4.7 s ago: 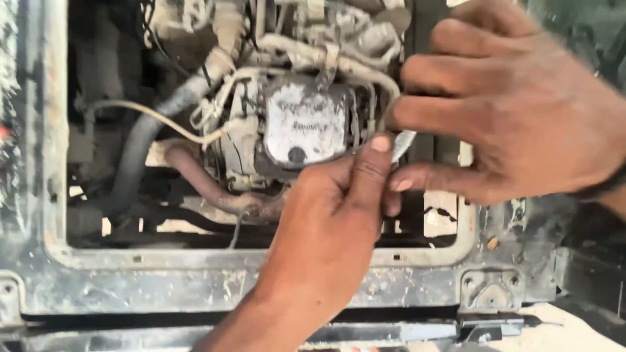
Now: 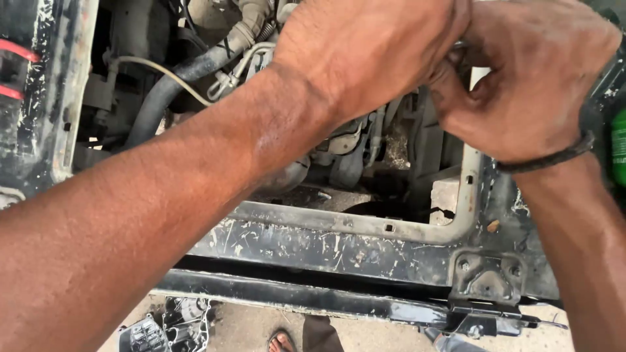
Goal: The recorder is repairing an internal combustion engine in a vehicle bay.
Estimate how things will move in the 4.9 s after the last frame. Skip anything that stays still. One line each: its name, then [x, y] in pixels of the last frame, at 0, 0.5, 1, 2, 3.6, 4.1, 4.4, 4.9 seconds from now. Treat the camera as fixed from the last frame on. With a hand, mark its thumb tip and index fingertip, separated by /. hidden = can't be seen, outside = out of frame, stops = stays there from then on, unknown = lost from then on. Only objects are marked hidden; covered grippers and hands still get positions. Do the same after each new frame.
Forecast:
silver socket wrench: [457, 49] [450, 43] [473, 18] outside hidden hidden hidden outside
thin dark metal rod: hidden [382, 93] [400, 67] outside hidden [226, 7] [228, 3] [241, 10]
left hand: [439, 24]/[417, 15] [447, 1]/outside outside [234, 193]/[228, 190] outside unknown
right hand: [431, 50]/[449, 50] [436, 58]/[453, 65] [427, 46]/[466, 60] outside outside outside outside outside

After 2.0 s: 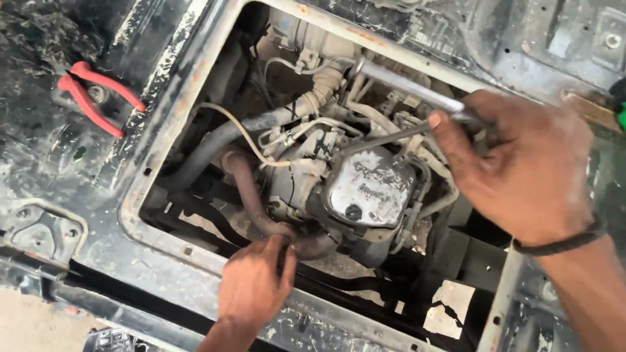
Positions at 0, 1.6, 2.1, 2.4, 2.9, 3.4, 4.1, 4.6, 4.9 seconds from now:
silver socket wrench: [413, 89] hidden hidden hidden [424, 79] [369, 130] hidden hidden hidden
thin dark metal rod: [406, 133] hidden [357, 119] [355, 113] [378, 135] [359, 175] hidden hidden hidden
left hand: [289, 249]/[281, 243] [406, 37]/[390, 35] unknown
right hand: [445, 118]/[470, 130] [415, 85]/[429, 90] [396, 76]/[407, 88] [376, 83]/[403, 90] [400, 136]/[412, 116] [387, 161]/[397, 144] [348, 151]/[376, 111] [364, 114]/[386, 104] [364, 108]/[382, 104]

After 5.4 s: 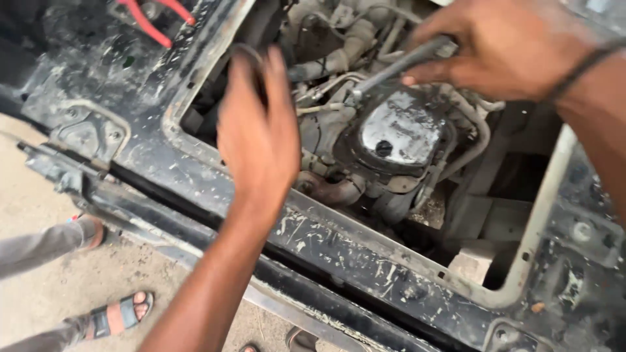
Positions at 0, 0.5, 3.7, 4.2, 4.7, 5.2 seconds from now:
silver socket wrench: [401, 66] outside hidden hidden hidden hidden
thin dark metal rod: hidden [561, 138] [497, 108] [500, 113] [506, 106] [510, 90]
left hand: [300, 66]/[288, 76] [327, 164]/[309, 164] outside/[592, 29] [618, 49]/[546, 56] [592, 76]/[581, 46] [604, 61]/[563, 50]
right hand: [413, 86]/[419, 55] [618, 149]/outside [533, 96]/[544, 119] [516, 103]/[532, 130] [533, 87]/[538, 118] [565, 64]/[567, 92]

